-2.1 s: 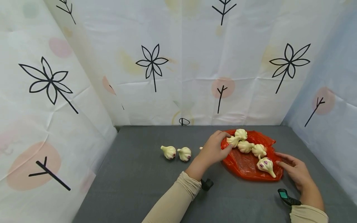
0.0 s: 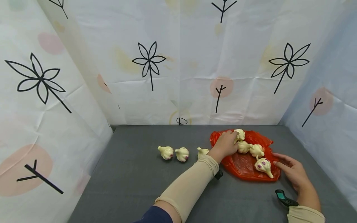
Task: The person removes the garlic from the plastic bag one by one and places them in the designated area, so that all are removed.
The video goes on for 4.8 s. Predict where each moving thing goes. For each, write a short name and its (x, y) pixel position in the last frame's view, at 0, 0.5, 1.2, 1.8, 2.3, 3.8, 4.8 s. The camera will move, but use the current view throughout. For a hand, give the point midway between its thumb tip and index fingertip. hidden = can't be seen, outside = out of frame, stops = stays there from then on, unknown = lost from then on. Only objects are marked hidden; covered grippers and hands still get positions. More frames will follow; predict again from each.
white garlic bulb: hidden hidden hidden (237, 143) (234, 139) (160, 135) (148, 146)
left hand: (238, 139) (236, 140) (235, 138) (238, 136) (231, 135) (153, 131) (141, 139)

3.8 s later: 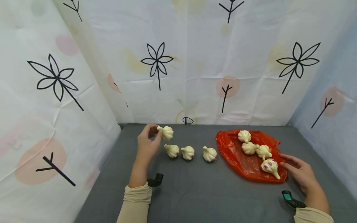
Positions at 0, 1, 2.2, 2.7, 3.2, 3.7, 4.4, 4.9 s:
white garlic bulb: (167, 133) (155, 143) (159, 148) (159, 148) (164, 146) stops
left hand: (160, 129) (148, 137) (151, 143) (151, 143) (151, 143) (152, 143) (153, 142) (157, 137)

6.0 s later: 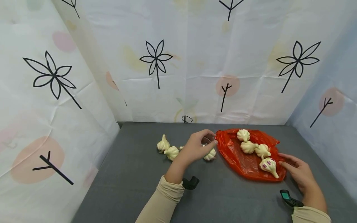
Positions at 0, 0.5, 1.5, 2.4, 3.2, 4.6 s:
garlic bulb with purple marks: (268, 165) (268, 165) (268, 165) (269, 165) (266, 163) (234, 161)
left hand: (217, 141) (243, 154) (264, 163) (270, 164) (268, 162) (235, 161)

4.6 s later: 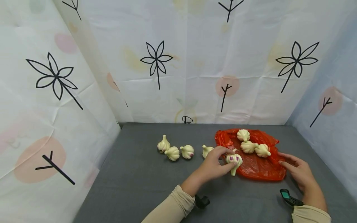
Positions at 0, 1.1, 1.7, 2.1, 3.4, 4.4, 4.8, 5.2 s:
garlic bulb with purple marks: (234, 161) (216, 166) (213, 169) (212, 169) (216, 169) (218, 168) (215, 167) (214, 167)
left hand: (235, 161) (218, 167) (217, 169) (217, 170) (217, 169) (219, 170) (215, 169) (214, 169)

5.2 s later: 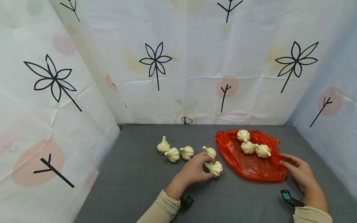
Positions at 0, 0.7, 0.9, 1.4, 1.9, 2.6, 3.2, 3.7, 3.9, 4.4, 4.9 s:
garlic bulb with purple marks: (215, 168) (214, 169) (214, 169) (212, 168) (210, 168) (206, 172) stops
left hand: (214, 170) (212, 170) (211, 170) (209, 168) (207, 167) (206, 167) (206, 165) (217, 160) (225, 157) (246, 151) (256, 145)

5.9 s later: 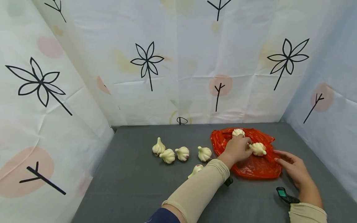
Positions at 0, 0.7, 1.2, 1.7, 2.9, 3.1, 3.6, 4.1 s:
white garlic bulb: (247, 146) (249, 149) (228, 155) (189, 160) (184, 176) (186, 179) stops
left hand: (252, 148) (252, 145) (224, 152) (182, 160) (174, 170) (175, 172) (179, 169) (203, 152)

